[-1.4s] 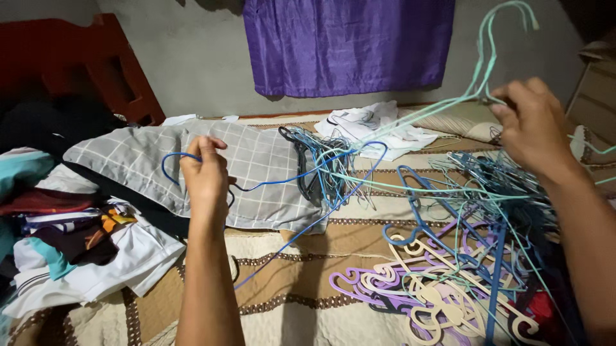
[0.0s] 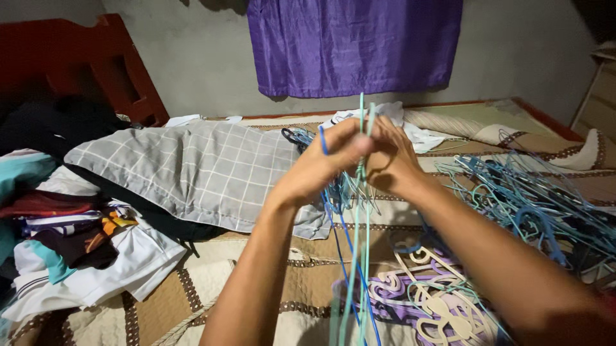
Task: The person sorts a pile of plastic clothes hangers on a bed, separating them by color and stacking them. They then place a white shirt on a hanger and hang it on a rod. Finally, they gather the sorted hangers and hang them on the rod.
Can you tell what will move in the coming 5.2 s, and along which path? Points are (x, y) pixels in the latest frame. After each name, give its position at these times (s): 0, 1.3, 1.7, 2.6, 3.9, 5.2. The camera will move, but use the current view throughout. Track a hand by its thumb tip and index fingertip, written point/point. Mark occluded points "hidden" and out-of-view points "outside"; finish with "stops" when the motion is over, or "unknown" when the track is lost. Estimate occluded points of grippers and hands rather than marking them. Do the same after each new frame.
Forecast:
stack of blue, green and black hangers: (332, 183) (332, 183) (332, 183) (332, 183) (335, 178) (345, 207)
dark blue wire hanger: (342, 240) (281, 207) (238, 196) (321, 207) hidden hidden
pair of mint green wire hangers: (360, 226) (322, 215) (275, 186) (320, 202) hidden hidden
mint green wire hanger: hidden (419, 266) (438, 228) (334, 215) hidden hidden
left hand: (371, 144)/(380, 142) (274, 118)/(290, 131) (184, 77)/(205, 90) (354, 76)/(356, 103) (316, 193)/(309, 176) (332, 211)/(318, 199)
right hand: (355, 154)/(359, 140) (439, 207)/(407, 210) (455, 122)/(444, 142) (348, 193)/(347, 179) (336, 194)/(353, 161) (360, 206)/(367, 186)

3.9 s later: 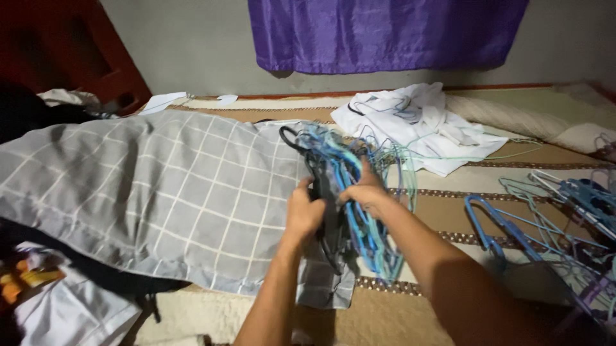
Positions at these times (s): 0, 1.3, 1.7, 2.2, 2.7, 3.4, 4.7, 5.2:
stack of blue, green and black hangers: (351, 197) (369, 257) (432, 308) stops
blue plastic hanger: hidden hidden (589, 340) outside outside outside (405, 249) (408, 246)
thin green wire hanger: hidden hidden (552, 340) outside (587, 256) outside hidden hidden
left hand: (321, 199)/(312, 177) (342, 228)/(324, 211) (480, 265)/(471, 255) (488, 320)/(490, 311) (470, 226)/(455, 223) outside/(551, 243) (395, 179)/(388, 161) (437, 206)/(432, 196)
right hand: (344, 199)/(365, 157) (375, 220)/(383, 192) (543, 301)/(542, 261) outside outside outside (377, 222)/(391, 198) (433, 229)/(433, 211)

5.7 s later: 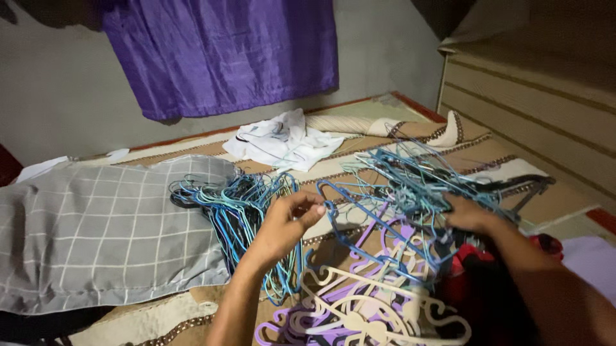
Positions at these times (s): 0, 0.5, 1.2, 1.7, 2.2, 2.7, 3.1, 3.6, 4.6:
blue and teal hanger pair: (428, 192) (437, 175) (327, 281) (304, 178) (299, 224) (298, 243) hidden hidden hidden
cream plastic hanger: (380, 306) (380, 306) (380, 306) (380, 306) (380, 306) (380, 306) (380, 306) (390, 310) (417, 262)
left hand: (323, 211)/(324, 205) (351, 206)/(345, 198) (338, 187)/(338, 178) (284, 163)/(274, 149) (257, 191)/(259, 186) (306, 202)/(308, 194) (329, 215)/(329, 210) (320, 257)/(312, 255) (338, 256)/(331, 246)
right hand: (447, 212)/(443, 195) (428, 174)/(430, 165) (355, 256)/(337, 219) (322, 190)/(316, 170) (288, 245)/(289, 231) (396, 225)/(401, 206) (419, 213)/(412, 204) (424, 204)/(403, 198) (423, 204)/(413, 199)

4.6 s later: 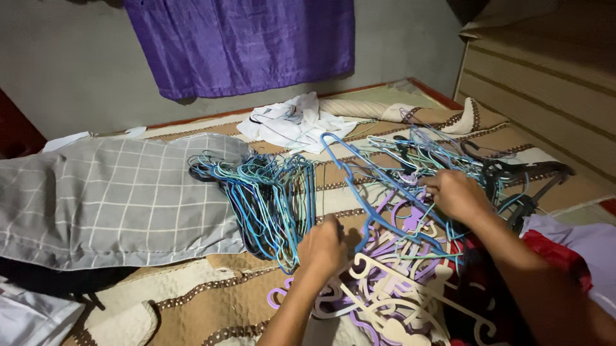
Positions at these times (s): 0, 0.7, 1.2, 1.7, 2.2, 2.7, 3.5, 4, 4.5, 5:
stack of blue, green and black hangers: (268, 200) (268, 200) (268, 200) (268, 200) (273, 187) (272, 181) (291, 179) stops
blue notched plastic hanger: (380, 202) (339, 144) (345, 172) (313, 195) (295, 197) (287, 191) hidden hidden hidden hidden
black plastic hanger: (525, 183) (525, 183) (525, 183) (525, 183) (525, 183) (525, 183) (495, 177) (500, 158) (488, 117) (462, 67)
left hand: (340, 239)/(333, 230) (309, 123)/(302, 118) (292, 104)/(291, 94) (287, 163)/(273, 154) (255, 197)/(239, 201) (256, 200)/(231, 198) (358, 179)/(355, 166) (408, 164)/(405, 151) (423, 163)/(416, 146) (467, 108)/(435, 62)
right hand: (427, 192)/(417, 186) (407, 195)/(395, 185) (338, 209)/(341, 186) (307, 220)/(312, 204) (283, 222)/(283, 204) (267, 207)/(280, 182) (439, 179)/(446, 164) (490, 180)/(507, 154) (488, 182)/(491, 140) (480, 154)/(479, 103)

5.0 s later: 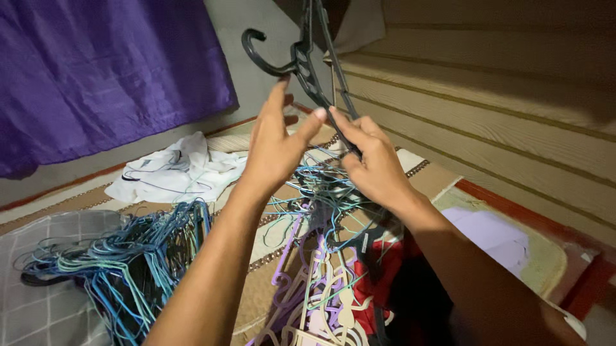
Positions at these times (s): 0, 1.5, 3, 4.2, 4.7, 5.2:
black plastic hanger: (318, 82) (198, 248) (220, 260) (201, 276) (192, 269) (181, 270)
light blue wire hanger: hidden (288, 153) (215, 238) (215, 275) (204, 272) (196, 268)
left hand: (321, 115)/(284, 80) (152, 153)/(174, 162) (163, 218)/(161, 225) (169, 276)/(158, 270) (153, 266)/(121, 283) (142, 276)/(107, 285)
right hand: (352, 156)/(333, 109) (301, 181)/(286, 150) (222, 258)/(213, 238) (173, 279)/(206, 244) (168, 266)/(201, 237) (158, 278)/(184, 238)

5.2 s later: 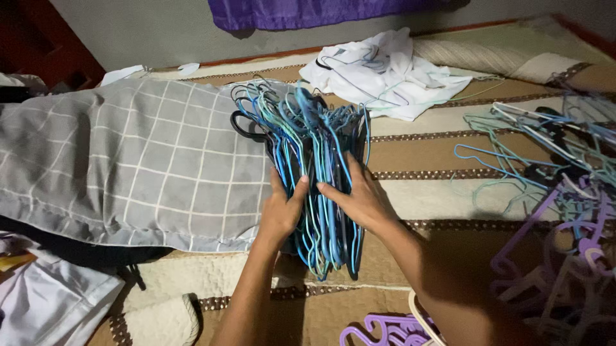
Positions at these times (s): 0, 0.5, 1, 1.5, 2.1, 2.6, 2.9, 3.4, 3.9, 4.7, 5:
stack of blue, green and black hangers: (313, 178) (315, 175) (318, 187) (326, 196) stops
black plastic hanger: outside outside outside outside outside outside outside (510, 187) (369, 181) (368, 195) (368, 195)
mint green wire hanger: hidden hidden hidden hidden hidden hidden hidden hidden outside (599, 258) outside
left hand: (306, 178)/(268, 168) (306, 177)/(260, 164) (322, 187)/(274, 153) (395, 227)/(349, 173) (447, 336)/(423, 285) (532, 284)/(508, 251) outside/(583, 262) (472, 181)/(445, 161) (351, 188)/(348, 184) (466, 187)/(449, 180) (463, 184)/(446, 175)
right hand: (322, 189)/(353, 153) (328, 188)/(368, 144) (368, 189)/(392, 151) (446, 244)/(453, 216) (471, 279)/(467, 240) (577, 268)/(587, 249) outside (560, 152)/(576, 93) (454, 219)/(448, 194) (571, 224)/(603, 202) outside

